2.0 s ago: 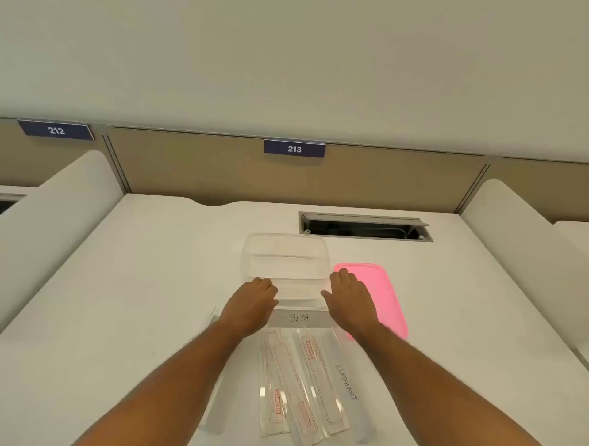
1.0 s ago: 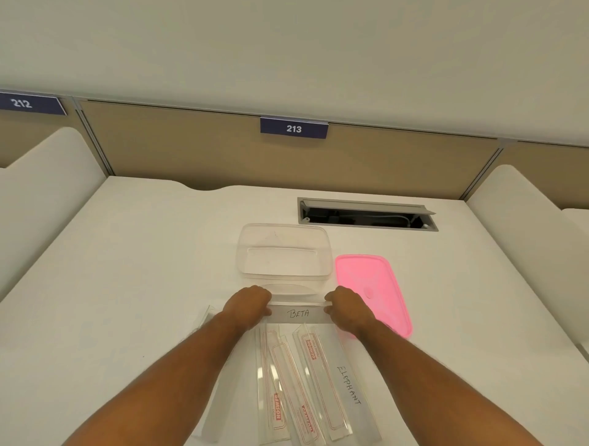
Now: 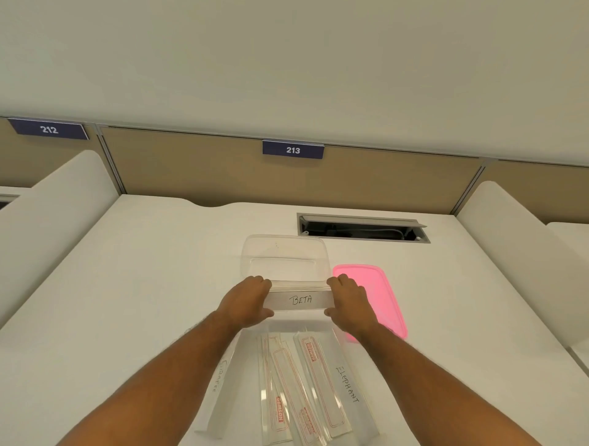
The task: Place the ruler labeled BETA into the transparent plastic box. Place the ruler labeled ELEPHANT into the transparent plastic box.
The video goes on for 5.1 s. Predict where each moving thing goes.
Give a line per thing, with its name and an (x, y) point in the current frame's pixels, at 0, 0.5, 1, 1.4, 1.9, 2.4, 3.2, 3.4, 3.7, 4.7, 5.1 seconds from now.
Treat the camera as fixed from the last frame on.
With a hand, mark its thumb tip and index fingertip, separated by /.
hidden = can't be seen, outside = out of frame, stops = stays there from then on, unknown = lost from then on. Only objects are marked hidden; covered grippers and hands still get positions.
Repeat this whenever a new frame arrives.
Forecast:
ruler labeled BETA: (300, 298) (300, 280) (292, 266) (289, 263) (285, 272) (286, 278) stops
left hand: (275, 309)/(268, 287) (275, 291)/(269, 267) (265, 274)/(268, 243) (264, 268)/(263, 253) (257, 275)/(257, 264) (256, 283)/(259, 270) (267, 275)/(263, 267) (273, 264)/(271, 257) (281, 264)/(287, 255) (330, 329)/(352, 328) (338, 359)/(354, 341)
right hand: (326, 310)/(329, 286) (324, 291)/(328, 267) (317, 274)/(315, 255) (315, 264)/(316, 256) (313, 270)/(315, 270) (315, 273)/(315, 274) (302, 272)/(308, 269) (301, 266)/(307, 268) (309, 269)/(316, 270) (347, 358)/(360, 360) (344, 402)/(364, 397)

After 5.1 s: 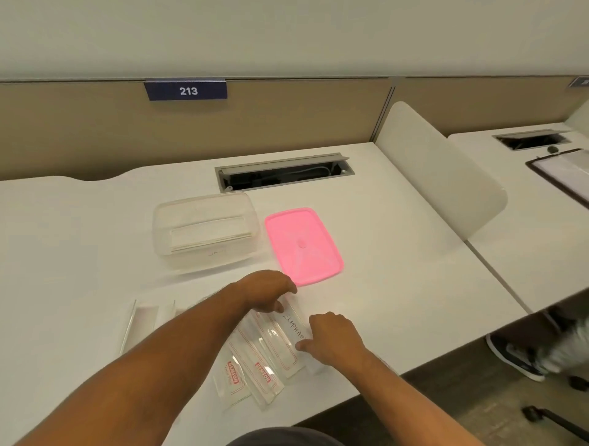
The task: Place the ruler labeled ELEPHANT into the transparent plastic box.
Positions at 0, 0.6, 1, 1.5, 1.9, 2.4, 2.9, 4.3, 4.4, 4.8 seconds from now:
ruler labeled ELEPHANT: (295, 327) (295, 324) (295, 303) (274, 275) (254, 245) (223, 212) (210, 212) (211, 227) stops
left hand: (283, 308)/(296, 287) (272, 307)/(289, 288) (274, 291)/(282, 272) (249, 270)/(252, 252) (231, 251)/(229, 225) (199, 224)/(193, 199) (185, 226)/(176, 206) (172, 230)/(178, 228) stops
right hand: (293, 345)/(312, 334) (300, 354)/(308, 339) (322, 320)/(320, 315) (294, 294)/(297, 276) (282, 258)/(277, 233) (251, 219)/(247, 198) (240, 207)/(235, 200) (242, 215)/(234, 217) stops

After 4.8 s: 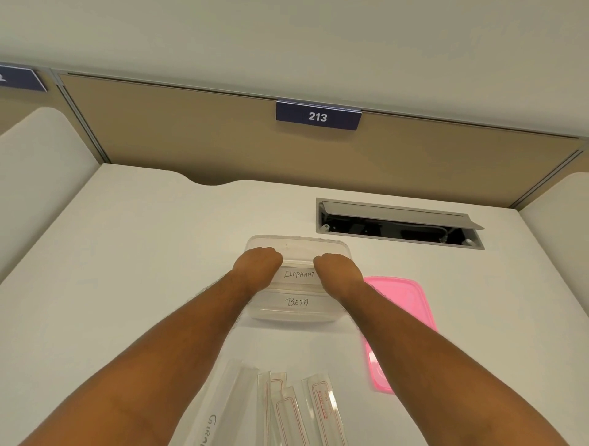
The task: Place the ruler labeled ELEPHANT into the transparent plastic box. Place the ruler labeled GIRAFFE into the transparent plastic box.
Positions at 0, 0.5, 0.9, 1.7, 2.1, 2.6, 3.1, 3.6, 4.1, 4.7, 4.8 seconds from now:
ruler labeled GAMA: (202, 407) (202, 407) (202, 407) (202, 407) (177, 408) (185, 360) (210, 342) (246, 362) (268, 357) (274, 319) (279, 312)
left hand: (262, 267)/(266, 268) (265, 271)/(269, 268) (234, 319)/(239, 293) (174, 424)/(148, 391) (175, 431)/(158, 400) (184, 382)/(174, 378) (222, 373)/(206, 348) (208, 366)/(215, 305) (227, 367)/(231, 323) (247, 340)/(248, 299) (250, 334)/(250, 294)
right hand: (335, 272)/(325, 270) (300, 276)/(305, 275) (264, 308)/(260, 295) (217, 355)/(194, 352) (207, 367)/(199, 357) (175, 355)/(203, 337) (198, 349)/(220, 326) (227, 357)/(227, 329) (255, 354)/(249, 326) (306, 336)/(295, 297) (308, 329)/(299, 291)

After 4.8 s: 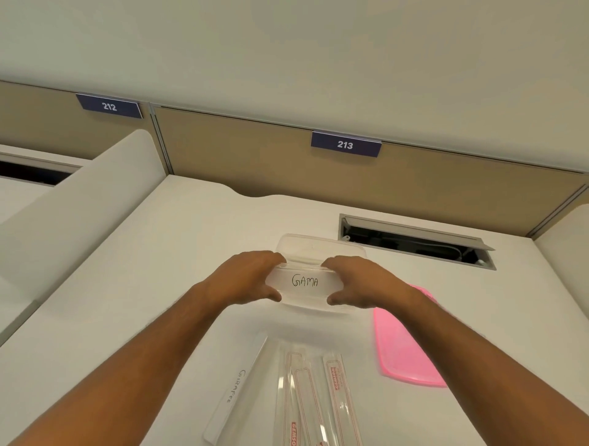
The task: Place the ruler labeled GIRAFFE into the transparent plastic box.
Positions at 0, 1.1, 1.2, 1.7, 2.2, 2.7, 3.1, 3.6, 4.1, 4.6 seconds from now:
ruler labeled GAMA: (305, 281) (318, 276) (318, 278) (317, 287) stops
ruler labeled GIRAFFE: (237, 387) (237, 387) (237, 387) (237, 387) (237, 387) (237, 387) (237, 387) (236, 390) (229, 386) (237, 357)
left hand: (281, 296)/(284, 267) (291, 271)/(294, 264) (291, 271)/(294, 266) (286, 281)/(292, 271) (290, 282)/(296, 269) (283, 276)/(288, 263) (258, 322)/(261, 301) (252, 347)/(250, 327) (251, 338)/(248, 312) (228, 309)/(228, 297)
right hand: (327, 297)/(322, 270) (344, 285)/(342, 275) (345, 284)/(341, 276) (352, 281)/(341, 283) (348, 282)/(338, 280) (310, 268)/(308, 260) (267, 310)/(267, 301) (259, 331)/(269, 328) (256, 325)/(256, 311) (238, 334)/(255, 332)

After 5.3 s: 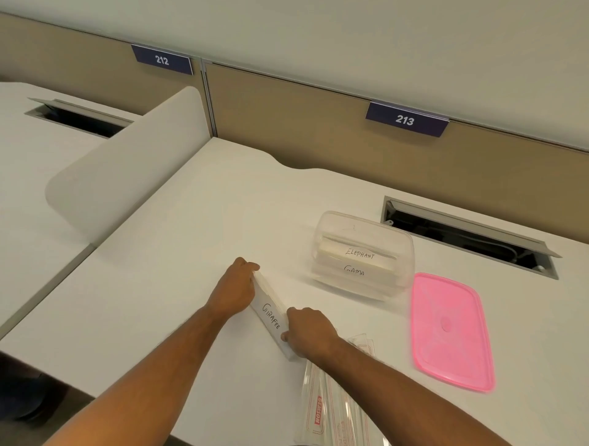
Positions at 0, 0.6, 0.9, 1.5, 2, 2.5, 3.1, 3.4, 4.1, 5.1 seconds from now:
ruler labeled GIRAFFE: (271, 314) (279, 281) (291, 263) (347, 243) (379, 223) (372, 235) (364, 245) (362, 249) (361, 253) (362, 254)
left hand: (246, 274)/(257, 266) (245, 280)/(256, 252) (264, 272)/(263, 241) (319, 256)/(312, 226) (350, 233)/(356, 201) (342, 240)/(345, 218) (329, 233)/(331, 229) (326, 232)/(330, 232) (326, 236)/(331, 236) (343, 246)/(349, 240)
right hand: (283, 330)/(294, 320) (294, 297)/(311, 276) (306, 288)/(325, 256) (368, 262)/(383, 233) (403, 247)/(407, 215) (397, 252)/(402, 233) (401, 251)/(392, 245) (399, 253)/(390, 249) (395, 256)/(386, 252) (376, 256)/(382, 255)

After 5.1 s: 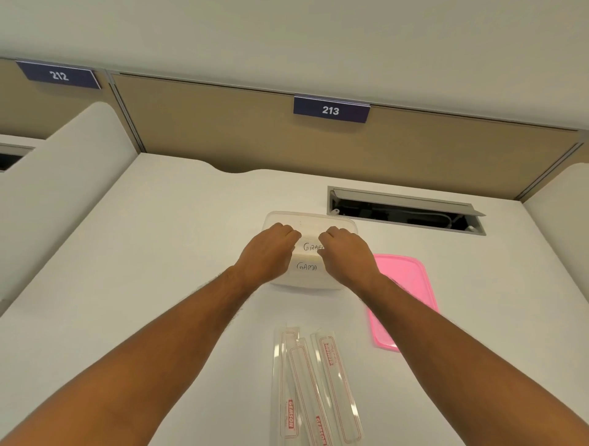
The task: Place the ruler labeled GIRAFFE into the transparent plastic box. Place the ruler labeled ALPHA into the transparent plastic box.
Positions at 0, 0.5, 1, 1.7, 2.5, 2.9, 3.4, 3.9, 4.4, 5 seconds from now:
ruler labeled ALPHA: (339, 388) (339, 388) (339, 388) (354, 342) (342, 310) (343, 297) (325, 267) (314, 242) (311, 246) (308, 261)
left hand: (288, 246)/(293, 238) (312, 303)/(320, 294) (318, 329)/(332, 324) (326, 305)/(332, 309) (312, 274)/(302, 284) (320, 306)/(324, 269) (300, 284)/(308, 256) (290, 259)/(297, 233) (286, 256)/(290, 235) (279, 259)/(285, 246)
right hand: (321, 249)/(327, 246) (322, 298)/(324, 293) (343, 329)/(349, 327) (354, 318)/(370, 339) (353, 328)/(350, 294) (349, 308)/(345, 295) (346, 286)/(348, 265) (343, 261)/(344, 236) (338, 259)/(338, 236) (339, 261)/(336, 253)

